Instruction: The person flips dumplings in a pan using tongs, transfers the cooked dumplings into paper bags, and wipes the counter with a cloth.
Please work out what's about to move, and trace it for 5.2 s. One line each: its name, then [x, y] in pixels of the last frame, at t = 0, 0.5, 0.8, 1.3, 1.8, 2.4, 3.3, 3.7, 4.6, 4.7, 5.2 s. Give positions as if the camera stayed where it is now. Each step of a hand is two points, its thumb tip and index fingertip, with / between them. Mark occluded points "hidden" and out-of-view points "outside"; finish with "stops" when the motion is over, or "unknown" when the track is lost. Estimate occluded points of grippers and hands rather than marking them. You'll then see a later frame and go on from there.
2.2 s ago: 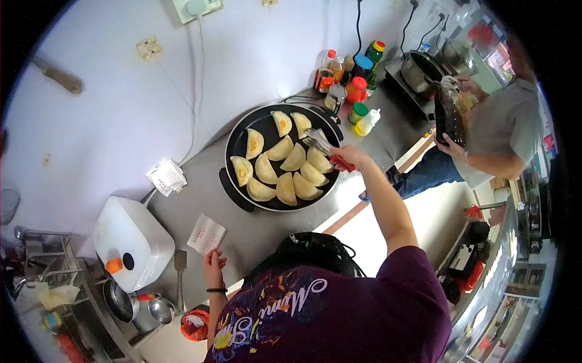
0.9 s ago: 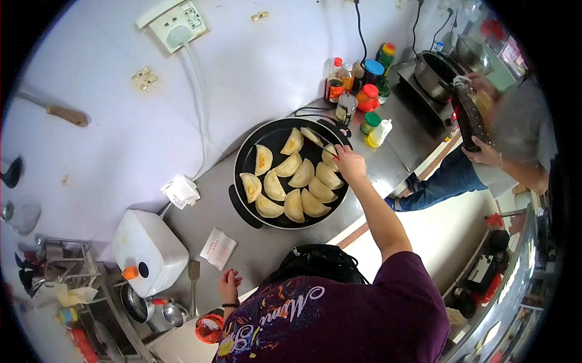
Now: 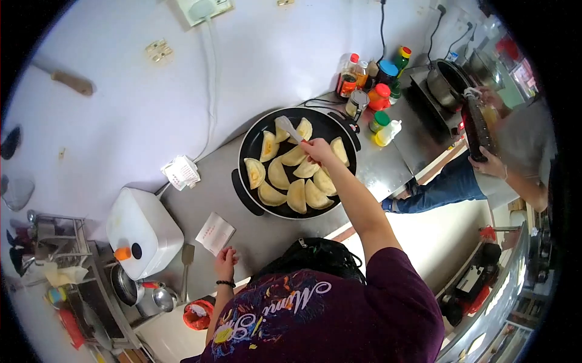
red-handled metal tongs: [296, 136] [336, 148] [318, 136] [329, 137] [329, 135] [345, 125] [330, 136] [331, 134] [327, 185] [321, 179] [338, 166]
half-moon dumpling: [281, 130] [285, 128] [285, 128] [295, 128] [277, 127] stops
half-moon dumpling: [303, 130] [303, 130] [296, 124] [314, 126] [306, 126] [316, 130] [317, 131] [318, 131] [323, 129] stops
half-moon dumpling: [293, 156] [293, 156] [293, 156] [293, 156] [293, 156] [293, 156] [300, 136] stops
left hand: [229, 250]/[230, 248] [226, 259]/[228, 258] [227, 253]/[229, 251] [220, 252]/[221, 251] [219, 234]/[213, 228] stops
right hand: [300, 142]/[303, 154] [342, 148]/[346, 160] [325, 143]/[329, 150] [353, 153]/[348, 142] [338, 143]/[341, 148] [350, 138]/[358, 130] [335, 136]/[339, 144] [343, 144]/[345, 139] [336, 186]/[344, 203] [327, 181]/[330, 197] [347, 179]/[349, 188]

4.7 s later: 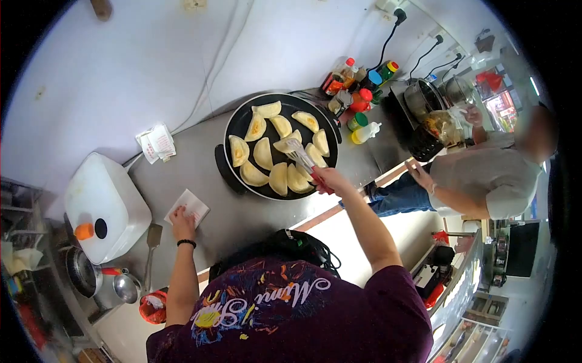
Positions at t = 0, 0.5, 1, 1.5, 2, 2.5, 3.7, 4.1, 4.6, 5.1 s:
red-handled metal tongs: [307, 163] [327, 153] [299, 157] [330, 144] [318, 148] [299, 153] [331, 127] [299, 155] [303, 145] [292, 163]
half-moon dumpling: [287, 142] [287, 142] [304, 131] [301, 139] [301, 137] [305, 127] [301, 135] stops
left hand: [192, 216]/[183, 208] [191, 216]/[184, 207] [192, 217]/[184, 207] [192, 218]/[184, 208] [192, 217]/[184, 207] [191, 217]/[183, 207] [201, 231]/[192, 223] [207, 224]/[201, 217] [198, 229]/[192, 223] [194, 230]/[190, 224]
right hand: [314, 166]/[314, 182] [335, 166]/[334, 174] [298, 159]/[292, 166] [338, 161]/[344, 152] [331, 166]/[335, 156] [297, 157]/[291, 160] [342, 137]/[343, 136] [312, 159]/[316, 169] [319, 156]/[316, 160] [303, 181]/[307, 165]

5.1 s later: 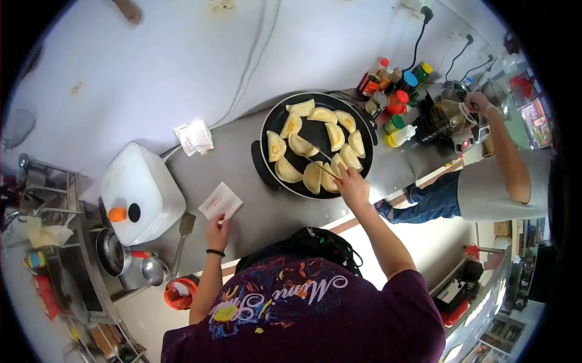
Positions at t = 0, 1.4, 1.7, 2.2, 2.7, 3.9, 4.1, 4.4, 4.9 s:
red-handled metal tongs: [326, 162] [310, 133] [317, 116] [251, 185] [241, 205] [293, 142] [308, 134] [315, 122] [243, 194]
half-moon dumpling: [276, 146] [276, 146] [276, 146] [276, 146] [276, 146] [274, 149] [285, 127] [296, 104] [229, 186]
half-moon dumpling: [291, 125] [283, 125] [293, 101] [234, 177] [224, 192] hidden hidden hidden hidden
half-moon dumpling: [302, 145] [322, 136] stops
left hand: [226, 221]/[222, 215] [230, 217]/[227, 212] [225, 207]/[221, 199] [219, 206]/[215, 202] [210, 204]/[208, 199] [225, 200]/[221, 195] [221, 202]/[218, 202] [220, 205]/[218, 204] [216, 209]/[213, 203]
right hand: [336, 181]/[340, 165] [318, 135]/[319, 147] [334, 129]/[332, 124] [272, 197]/[274, 189] [256, 212]/[257, 203] [311, 146]/[309, 149] [321, 146]/[319, 142] [329, 140]/[328, 133] [258, 208]/[259, 200]

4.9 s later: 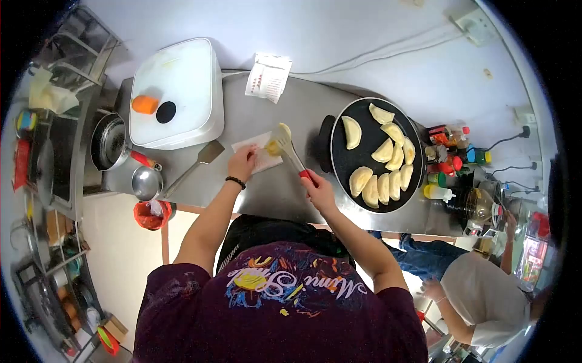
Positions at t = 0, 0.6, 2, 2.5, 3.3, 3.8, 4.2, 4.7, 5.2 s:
red-handled metal tongs: [294, 157] [307, 150] [387, 170] [374, 157] [390, 156] [395, 141] [390, 152] [381, 203] [392, 191]
white paper bag with red print: [267, 77] [267, 77] [262, 89] stops
half-moon dumpling: [279, 140] [297, 129] hidden hidden hidden hidden hidden hidden hidden
half-moon dumpling: [381, 114] [381, 114] [381, 114] [381, 114] [381, 114] [382, 114] [372, 131] [365, 128] [365, 128]
half-moon dumpling: [359, 181] [359, 181] [359, 181] [359, 181] [359, 181] [359, 181] [359, 181] [361, 179] [340, 165]
left hand: [254, 155]/[254, 147] [257, 158]/[256, 154] [263, 101]/[255, 87] [257, 147]/[255, 140] [265, 179]/[264, 174] [265, 178]/[263, 172] [260, 181]/[260, 177] [260, 184]/[260, 181] [270, 177]/[271, 174]
right hand: [303, 180]/[305, 172] [309, 173]/[317, 164] [393, 182]/[386, 191] [375, 176]/[384, 167] [394, 168]/[391, 171] [400, 161]/[391, 160] [389, 169]/[395, 165] [382, 221]/[389, 217] [391, 205]/[397, 202]

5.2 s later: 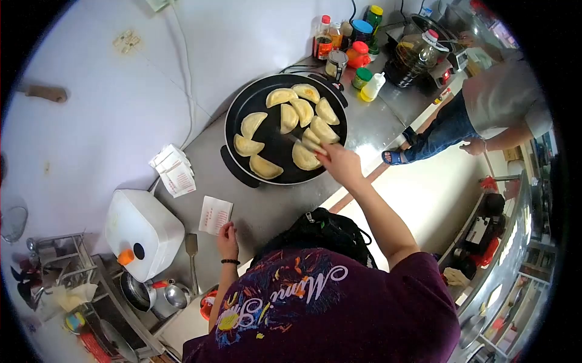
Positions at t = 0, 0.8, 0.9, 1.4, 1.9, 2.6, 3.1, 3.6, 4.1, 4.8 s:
red-handled metal tongs: [309, 146] [316, 124] [321, 111] [327, 97] [299, 100] [325, 106] [328, 121] [351, 107] [338, 112] [342, 107]
half-moon dumpling: [306, 93] [306, 93] [306, 93] [300, 90] [298, 88] [296, 95] stops
half-moon dumpling: [303, 112] [289, 119] stops
half-moon dumpling: [326, 112] [326, 112] [326, 112] [326, 112] [326, 112] [326, 112] [323, 106] [326, 104] [324, 97] [324, 98]
right hand: [320, 157]/[325, 148] [326, 136]/[331, 132] [328, 122]/[334, 120] [336, 111]/[342, 110] [306, 113]/[314, 111] [340, 117]/[342, 114] [340, 137]/[344, 121] [362, 130]/[367, 120] [347, 126]/[353, 123] [351, 120]/[361, 120]

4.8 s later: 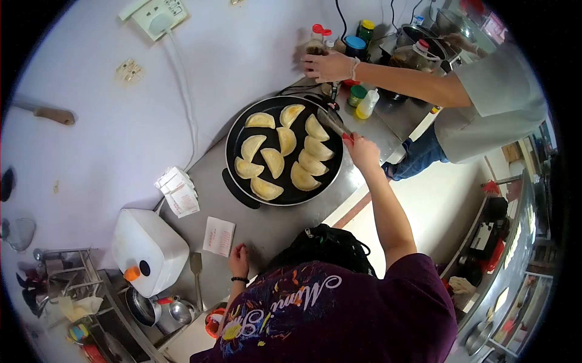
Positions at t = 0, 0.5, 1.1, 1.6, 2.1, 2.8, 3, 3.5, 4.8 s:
red-handled metal tongs: [336, 127] [339, 149] [336, 168] [326, 163] [337, 159] [334, 158] [338, 146] [342, 155] [328, 188]
right hand: [345, 140]/[355, 139] [355, 158]/[358, 148] [351, 183]/[355, 171] [338, 173]/[342, 168] [352, 173]/[355, 164] [352, 175]/[353, 160] [356, 164]/[356, 147] [365, 167]/[359, 151] [345, 196]/[349, 191]

